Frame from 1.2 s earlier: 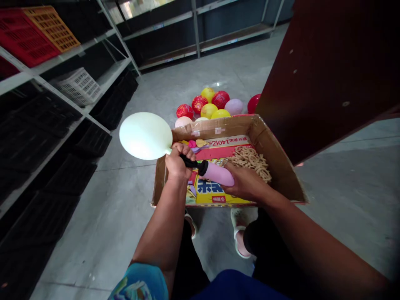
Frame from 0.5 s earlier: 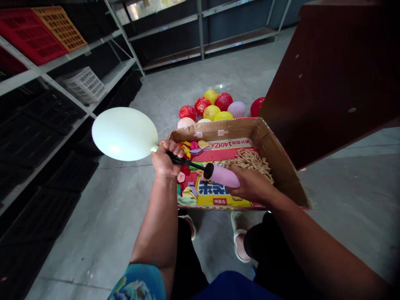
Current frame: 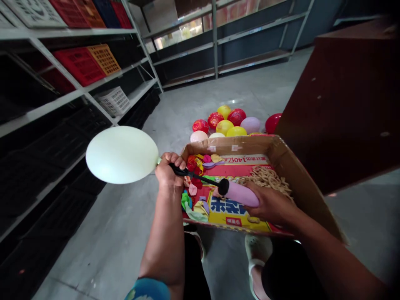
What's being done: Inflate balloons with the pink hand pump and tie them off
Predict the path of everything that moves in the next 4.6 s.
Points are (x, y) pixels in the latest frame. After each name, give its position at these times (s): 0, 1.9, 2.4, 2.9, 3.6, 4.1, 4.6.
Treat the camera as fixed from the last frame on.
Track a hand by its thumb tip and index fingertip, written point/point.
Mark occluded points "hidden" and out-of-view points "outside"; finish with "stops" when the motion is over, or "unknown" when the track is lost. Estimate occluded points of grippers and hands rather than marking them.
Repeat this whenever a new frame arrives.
pale white-green balloon: (123, 155) (121, 155) (161, 149) (145, 153) (127, 156) (161, 144) (149, 152)
left hand: (177, 156)/(169, 162) (175, 156)/(169, 161) (198, 161)/(193, 165) (188, 159)/(183, 163) (173, 157)/(169, 162) (196, 161)/(192, 163) (188, 161)/(185, 163)
right hand: (250, 206)/(245, 195) (256, 209)/(250, 198) (245, 205)/(243, 197) (249, 208)/(245, 196) (253, 208)/(248, 200) (239, 208)/(234, 198) (248, 211)/(239, 202)

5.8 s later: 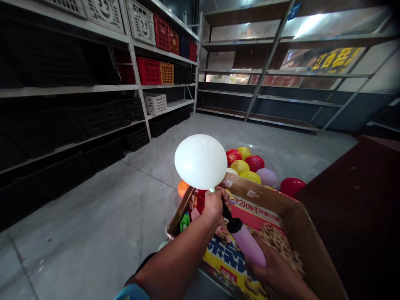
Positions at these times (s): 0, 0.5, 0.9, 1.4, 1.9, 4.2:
pale white-green balloon: (201, 162) (174, 159) (194, 158) (179, 160) (182, 155) (331, 237)
pink hand pump: (245, 241) (255, 251) (242, 240) (245, 242) (248, 244) (246, 282)
left hand: (225, 194)/(221, 193) (211, 183)/(208, 184) (220, 189)/(216, 188) (212, 185)/(209, 185) (213, 185)/(210, 185) (263, 249)/(258, 243)
right hand: (251, 265)/(239, 243) (263, 278)/(247, 255) (251, 265)/(239, 246) unknown

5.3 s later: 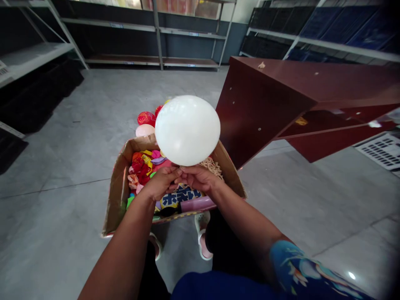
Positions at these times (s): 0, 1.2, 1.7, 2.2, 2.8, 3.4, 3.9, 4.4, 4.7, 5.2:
pale white-green balloon: (188, 130) (157, 139) (173, 142) (173, 133) (158, 139) (163, 147) (165, 141) (158, 143) (162, 130) (153, 146)
tan elastic band: hidden (180, 165) (178, 156) (152, 161) (166, 173) (170, 166) (158, 163) (164, 169) (164, 165) (166, 165)
left hand: (185, 170)/(180, 176) (170, 160)/(172, 164) (176, 162)/(178, 165) (182, 168)/(178, 172) (176, 165)/(174, 166) (174, 165)/(174, 165) (165, 162)/(164, 160) (160, 162)/(165, 170) (160, 162)/(166, 169) (164, 165)/(169, 168)
right hand: (181, 170)/(176, 168) (183, 166)/(186, 167) (180, 147)/(186, 149) (147, 155)/(149, 156) (172, 172)/(177, 173) (174, 176)/(177, 181) unknown

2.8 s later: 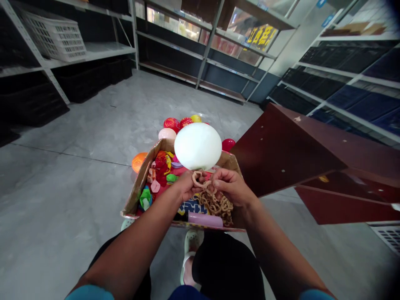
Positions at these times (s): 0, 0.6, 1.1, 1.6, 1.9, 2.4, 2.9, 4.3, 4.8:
pale white-green balloon: (198, 147) (202, 155) (210, 152) (198, 150) (206, 142) (192, 151) (196, 145) (194, 141) (193, 142)
tan elastic band: (199, 178) (200, 174) (195, 167) (193, 174) (195, 170) (195, 171) hidden (201, 173) (202, 173)
left hand: (205, 174)/(203, 175) (204, 174)/(204, 174) (200, 168)/(201, 167) (191, 166)/(192, 175) (191, 167)/(193, 174) (192, 170)/(194, 175) (198, 167)/(199, 174) (203, 171)/(201, 178) (206, 177)/(208, 178)
right hand: (212, 180)/(212, 182) (201, 183)/(201, 189) unknown

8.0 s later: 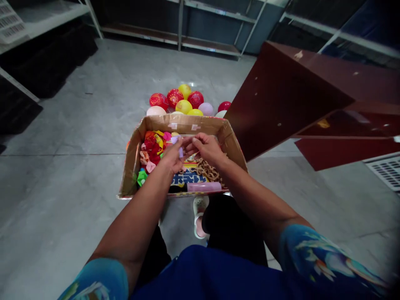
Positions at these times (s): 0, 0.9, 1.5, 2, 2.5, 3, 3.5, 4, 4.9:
pink hand pump: (200, 187) (211, 163) (209, 167) (204, 167) (193, 163) (186, 161) (185, 162) (195, 165) (196, 168)
lavender balloon: (181, 152) (152, 139) (159, 143) (155, 138) (144, 145) (144, 142) (141, 139) (97, 134) (86, 109)
left hand: (181, 136)/(188, 138) (160, 131)/(161, 128) (161, 133)/(160, 129) (165, 132)/(164, 129) (156, 129)/(156, 134) (150, 126)/(155, 135) (146, 124)/(152, 136) (121, 118)/(129, 132) (132, 124)/(129, 123)
right hand: (189, 141)/(190, 144) (216, 170)/(208, 161) (215, 179)/(208, 165) (208, 177)/(202, 162) (198, 173)/(194, 159) (191, 171)/(190, 157) (190, 177)/(191, 158) (202, 176)/(201, 167) (203, 180)/(200, 172)

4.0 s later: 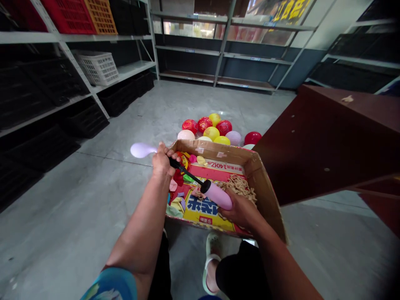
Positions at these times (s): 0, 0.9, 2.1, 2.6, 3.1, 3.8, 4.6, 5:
pink hand pump: (216, 194) (217, 198) (217, 198) (220, 198) (215, 196) (218, 198) (221, 201) (214, 195)
lavender balloon: (141, 150) (141, 132) (152, 135) (143, 133) (162, 137) (139, 130) (129, 125) (161, 136)
left hand: (162, 141)/(165, 153) (169, 147)/(168, 147) (185, 152)/(181, 155) (178, 149)/(173, 152) (192, 157)/(188, 160) (176, 149)/(171, 152) (172, 147)/(167, 151) (193, 158)/(189, 161)

